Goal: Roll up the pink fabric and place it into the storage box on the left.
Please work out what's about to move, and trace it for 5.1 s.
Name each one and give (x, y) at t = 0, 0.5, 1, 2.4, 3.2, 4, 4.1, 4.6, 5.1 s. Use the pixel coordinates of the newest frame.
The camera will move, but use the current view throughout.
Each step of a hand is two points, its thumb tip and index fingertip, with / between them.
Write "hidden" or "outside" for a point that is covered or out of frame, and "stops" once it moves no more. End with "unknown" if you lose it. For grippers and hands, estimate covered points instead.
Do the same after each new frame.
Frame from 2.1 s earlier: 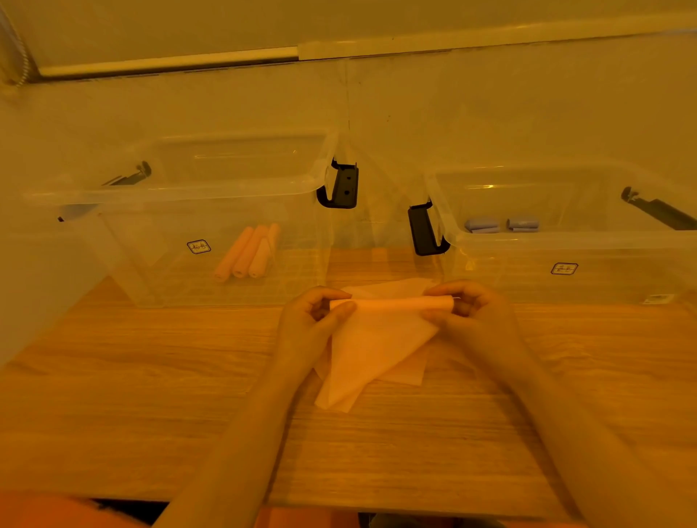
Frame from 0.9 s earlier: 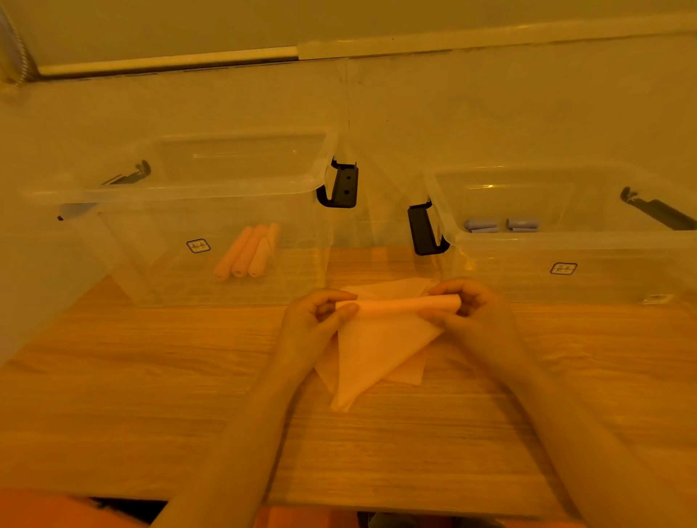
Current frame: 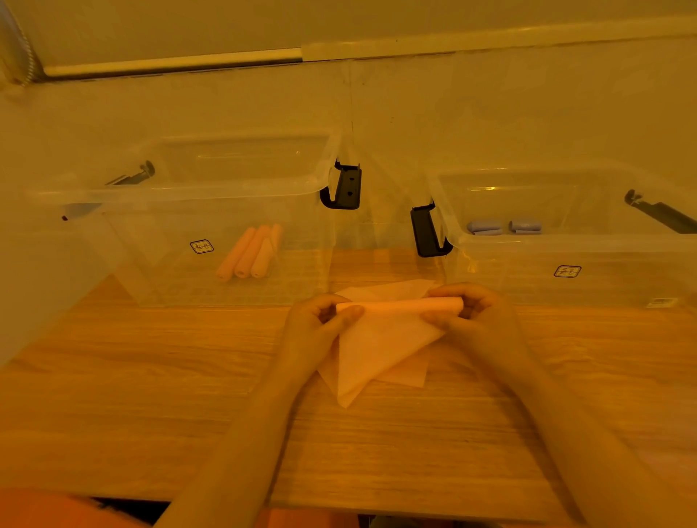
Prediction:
left hand: (359, 306)/(360, 307) (360, 308)/(360, 305) (360, 308)/(359, 306) (356, 308)/(353, 291) (352, 303)/(353, 303) (352, 300)/(355, 293) (359, 313)/(355, 288) (355, 303)/(353, 294) (355, 305)/(352, 294)

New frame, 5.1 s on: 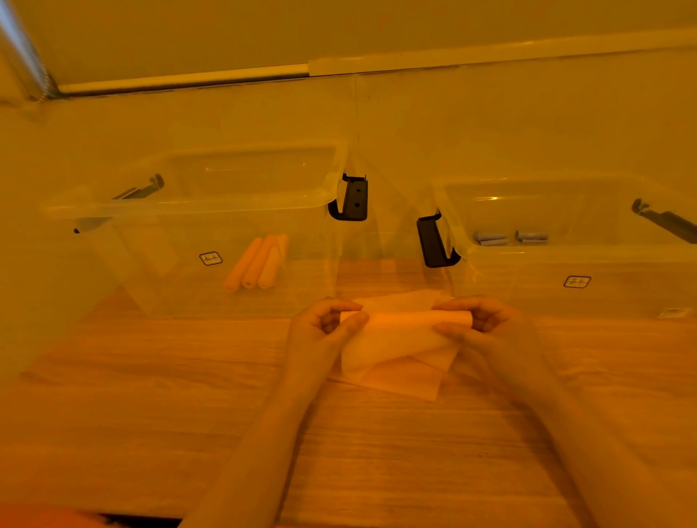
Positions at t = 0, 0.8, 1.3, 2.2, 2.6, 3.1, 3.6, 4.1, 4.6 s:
right hand: (439, 325)/(439, 304) (437, 322)/(442, 297) (442, 316)/(446, 299) (443, 315)/(446, 300) (440, 320)/(444, 297) (444, 316)/(452, 292) (441, 316)/(447, 293) (445, 311)/(451, 291) (445, 312)/(449, 291)

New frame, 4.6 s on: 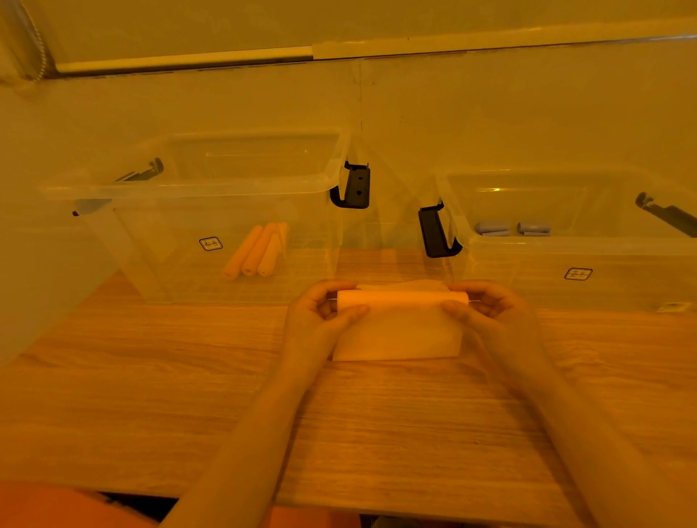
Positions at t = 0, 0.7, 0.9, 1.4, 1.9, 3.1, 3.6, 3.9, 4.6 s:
right hand: (446, 302)/(450, 281) (443, 307)/(446, 287) (445, 302)/(451, 285) (441, 304)/(448, 286) (439, 311)/(448, 282) (434, 311)/(438, 289) (439, 306)/(442, 281) (435, 317)/(438, 288) (448, 300)/(447, 281)

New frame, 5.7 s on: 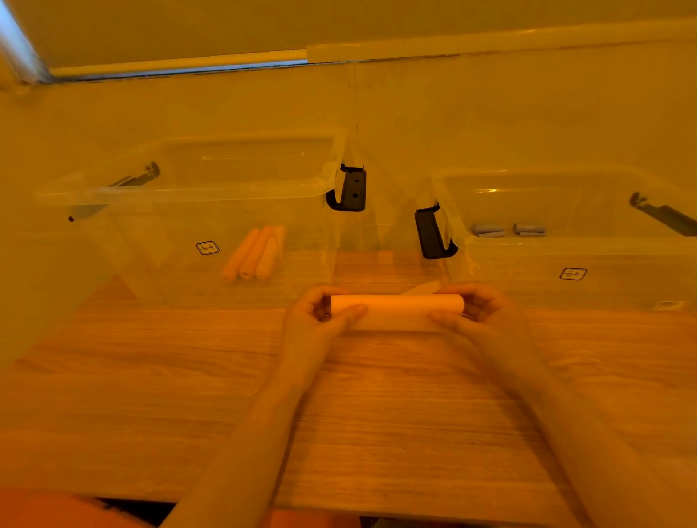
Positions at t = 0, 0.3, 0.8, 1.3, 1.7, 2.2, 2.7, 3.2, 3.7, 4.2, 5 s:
pink fabric roll: (396, 304) (400, 305) (399, 306) (399, 308) (402, 305) (403, 298) (401, 274) (414, 250) (437, 273) (442, 292) (453, 296)
left hand: (366, 305)/(350, 292) (365, 314)/(354, 289) (364, 314)/(353, 291) (362, 312)/(353, 293) (365, 311)/(354, 291) (362, 311)/(352, 283) (360, 288)/(349, 263) (355, 251)/(347, 224) (371, 264)/(363, 245) (376, 294)/(363, 253) (385, 299)/(378, 262)
right hand: (432, 313)/(440, 287) (440, 300)/(439, 289) (440, 302)/(438, 288) (437, 304)/(440, 289) (443, 298)/(444, 293) (444, 306)/(450, 275) (445, 276)/(451, 242) (476, 225)/(478, 217) (511, 264)/(514, 239) (493, 285)/(507, 269) (495, 297)/(514, 260)

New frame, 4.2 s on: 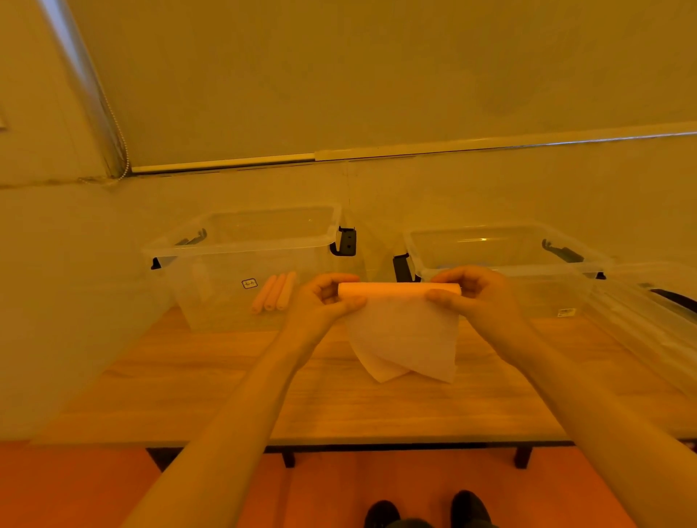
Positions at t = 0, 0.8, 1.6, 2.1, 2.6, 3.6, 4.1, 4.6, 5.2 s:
pink fabric roll: (400, 293) (406, 294) (410, 302) (412, 302) (409, 307) (403, 315) (402, 321) (401, 325) (398, 325)
left hand: (365, 295)/(357, 275) (370, 298)/(365, 279) (372, 303)/(369, 287) (378, 307)/(372, 288) (372, 306)/(372, 291) (373, 317)/(371, 303) (375, 324)/(373, 307) (372, 319)/(375, 311) (372, 333)/(378, 314)
right hand: (425, 287)/(431, 278) (427, 293)/(435, 274) (426, 303)/(435, 284) (425, 302)/(436, 285) (426, 307)/(432, 291) (427, 313)/(429, 297) (428, 314)/(427, 304) (427, 320)/(430, 309) (423, 329)/(426, 302)

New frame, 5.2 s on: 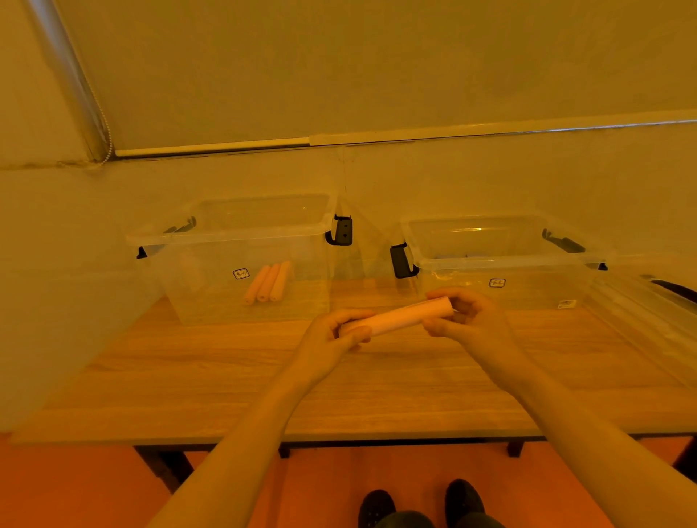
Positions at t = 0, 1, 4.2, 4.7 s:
pink fabric roll: (396, 318) (370, 287) (268, 267) (267, 270)
left hand: (370, 326)/(376, 306) (359, 317)/(355, 287) unknown
right hand: (423, 321)/(426, 294) (365, 288)/(389, 252) (267, 274)/(269, 267) (266, 271)/(274, 264)

